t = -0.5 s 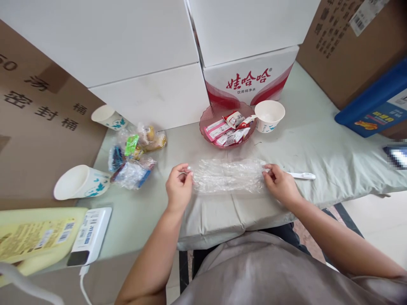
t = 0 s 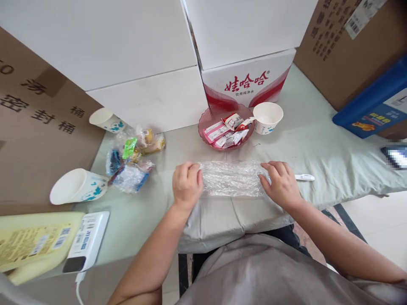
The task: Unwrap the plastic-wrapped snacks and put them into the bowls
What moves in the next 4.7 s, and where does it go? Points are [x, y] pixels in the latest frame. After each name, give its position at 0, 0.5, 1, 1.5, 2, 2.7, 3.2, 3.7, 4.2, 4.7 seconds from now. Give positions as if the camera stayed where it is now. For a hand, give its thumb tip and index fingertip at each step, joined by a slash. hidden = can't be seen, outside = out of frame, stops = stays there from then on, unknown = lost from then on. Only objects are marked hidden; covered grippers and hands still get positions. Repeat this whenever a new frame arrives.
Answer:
clear plastic wrap sheet: [230, 180] [226, 180] [230, 177] [229, 173] [229, 173] [236, 179] [238, 181] [239, 182] [242, 176] [244, 179]
left hand: [203, 172]/[203, 166] [209, 196]/[205, 174] [193, 191]/[198, 189] [198, 167]/[197, 167] [230, 181]/[233, 175] [243, 205]/[232, 172] [243, 202]/[247, 195] [239, 203]/[242, 193] [238, 197]/[242, 197] [236, 173]/[238, 175]
right hand: [259, 175]/[258, 165] [248, 192]/[245, 173] [266, 189]/[261, 189] [258, 168]/[259, 167] [256, 175]/[257, 176] [244, 168]/[239, 163] [238, 178]/[231, 170] [239, 176]/[232, 166] [249, 203]/[244, 195] [250, 177]/[248, 168]

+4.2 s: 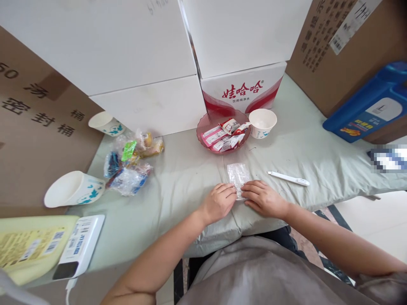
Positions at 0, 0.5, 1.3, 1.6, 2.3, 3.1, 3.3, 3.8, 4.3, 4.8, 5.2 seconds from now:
clear plastic wrap sheet: [238, 179] [240, 182] [239, 172] [254, 117] hidden hidden hidden hidden hidden hidden hidden
clear plastic wrap sheet: [129, 180] [129, 180] [129, 180] [129, 180] [129, 180] [159, 190] [169, 188] [219, 177] [232, 189] [229, 190] [217, 191]
blue snack packets: [135, 181] [135, 181] [135, 181] [135, 181] [135, 181] [162, 191] [171, 188] [219, 178] [232, 189] [232, 191] [225, 191]
white utility knife: [289, 178] [289, 178] [289, 178] [289, 178] [289, 178] [279, 177] [277, 176] [276, 176] [246, 191] [270, 176] [279, 178]
left hand: [234, 199]/[239, 199] [233, 176]/[234, 178] [226, 180]/[229, 178] [226, 180]/[229, 178] [199, 183]/[201, 175] [160, 178]/[152, 174] [176, 189]/[166, 179] [217, 186]/[210, 170] [230, 203]/[229, 201] [228, 196]/[225, 188] [206, 188]/[204, 189]
right hand: [245, 205]/[240, 197] [246, 180]/[245, 171] [246, 173]/[239, 174] [258, 115]/[257, 117] [266, 131]/[270, 130] [282, 181]/[277, 175] [283, 181]/[277, 175] [284, 180]/[277, 175] [255, 193]/[240, 189] [267, 181]/[260, 177] [232, 193]/[227, 188]

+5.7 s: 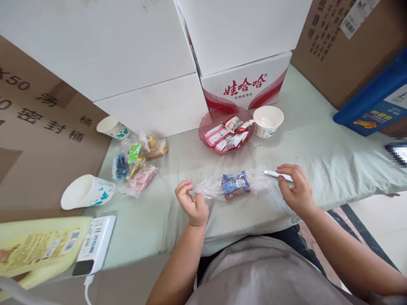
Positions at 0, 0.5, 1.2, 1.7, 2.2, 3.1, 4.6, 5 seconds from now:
clear plastic wrap sheet: [232, 185] [239, 203] [242, 195] [230, 192] [241, 189] [236, 195] [231, 194] [233, 195]
blue snack packets: [235, 184] [237, 186] [233, 177] [212, 134] [221, 140] stops
left hand: [199, 192]/[195, 188] [227, 220]/[229, 222] [234, 183]/[234, 170] [214, 148]/[212, 136] [233, 201]/[237, 190] [209, 224]/[211, 228] [229, 197]/[232, 182] [228, 197]/[229, 180]
right hand: [280, 177]/[274, 172] [256, 218]/[257, 219] [254, 201]/[252, 186] [255, 199]/[251, 192] [255, 202]/[250, 196] [272, 215]/[269, 211] [240, 202]/[237, 188] [241, 201]/[238, 183]

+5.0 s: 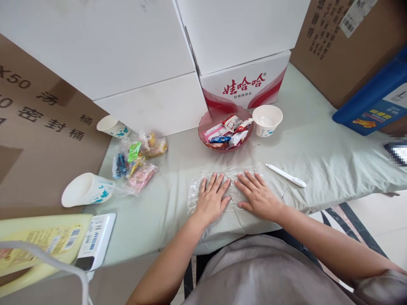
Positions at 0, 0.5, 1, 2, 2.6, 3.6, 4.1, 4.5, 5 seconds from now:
clear plastic wrap sheet: [231, 193] [228, 190] [229, 187] [232, 190] [233, 194] [228, 194] [226, 188] [229, 191] [225, 188]
left hand: [227, 196]/[228, 179] [200, 212]/[202, 204] [192, 195]/[195, 191] [220, 204]/[215, 186] [240, 233]/[233, 197] [220, 188]/[221, 188] [221, 188]/[224, 181] [222, 189]/[229, 182] [218, 193]/[220, 173]
right hand: [240, 199]/[237, 182] [261, 210]/[255, 197] [265, 183]/[263, 183] [261, 216]/[255, 192] [248, 194]/[241, 193] [217, 177]/[214, 172] [232, 207]/[228, 201] [242, 204]/[238, 204] [227, 181]/[227, 182]

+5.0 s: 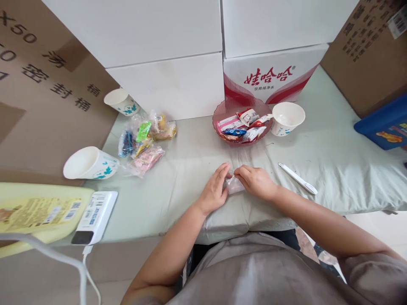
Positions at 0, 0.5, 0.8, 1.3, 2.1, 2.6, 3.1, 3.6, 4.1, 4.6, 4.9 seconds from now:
clear plastic wrap sheet: [234, 183] [233, 182] [232, 180] [285, 114] hidden hidden hidden hidden hidden hidden hidden
clear plastic wrap sheet: [146, 161] [146, 161] [146, 161] [146, 161] [146, 161] [161, 155] [231, 174] [231, 176] [236, 174] [236, 176] [235, 186]
pink snack packets: [148, 159] [148, 159] [148, 159] [148, 159] [148, 159] [161, 156] [231, 174] stops
white utility knife: [298, 179] [298, 179] [298, 179] [298, 179] [298, 179] [286, 171] [270, 171] [252, 174] [294, 174] [297, 176] [297, 176]
left hand: [226, 187]/[232, 166] [227, 179]/[227, 177] [226, 180]/[227, 176] [225, 179]/[228, 177] [158, 167]/[123, 161] [180, 162]/[171, 153] [240, 197]/[245, 184] [227, 191]/[220, 179] [220, 177]/[222, 178] [220, 180]/[222, 166] [222, 235]/[229, 231]
right hand: [237, 176]/[236, 177] [236, 169]/[237, 170] [239, 179]/[234, 177] [287, 117]/[283, 116] [292, 144]/[292, 140] [286, 178]/[284, 168] [275, 178]/[267, 171] [264, 181]/[252, 174] [286, 175]/[280, 169] [257, 175]/[256, 158] [273, 208]/[263, 214]

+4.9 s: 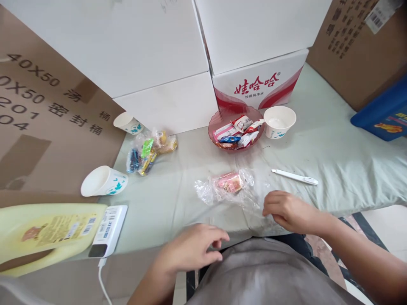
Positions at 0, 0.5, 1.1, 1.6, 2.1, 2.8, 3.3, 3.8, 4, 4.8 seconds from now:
clear plastic wrap sheet: [233, 191] [234, 198] [227, 190] [228, 192] [228, 202] [226, 193] [229, 194] [229, 200] [232, 202] [241, 197]
pink snack packets: [229, 182] [229, 182] [226, 179] [216, 186] [232, 193] [224, 101] [229, 115] stops
left hand: [222, 240]/[229, 237] [233, 217]/[231, 216] [222, 188]/[224, 172] [205, 188]/[210, 178] [223, 196]/[235, 185] [220, 109]/[221, 96] [225, 123]/[222, 110] [226, 135]/[231, 132] [232, 175]/[236, 170] [213, 231]/[220, 231]
right hand: [271, 211]/[262, 217] [257, 194]/[252, 189] [242, 173]/[232, 166] [241, 174]/[232, 169] [241, 174]/[233, 169] [240, 176]/[233, 171] [240, 176]/[233, 171] [239, 178]/[233, 173] [235, 185]/[233, 169] [285, 238]/[267, 210]

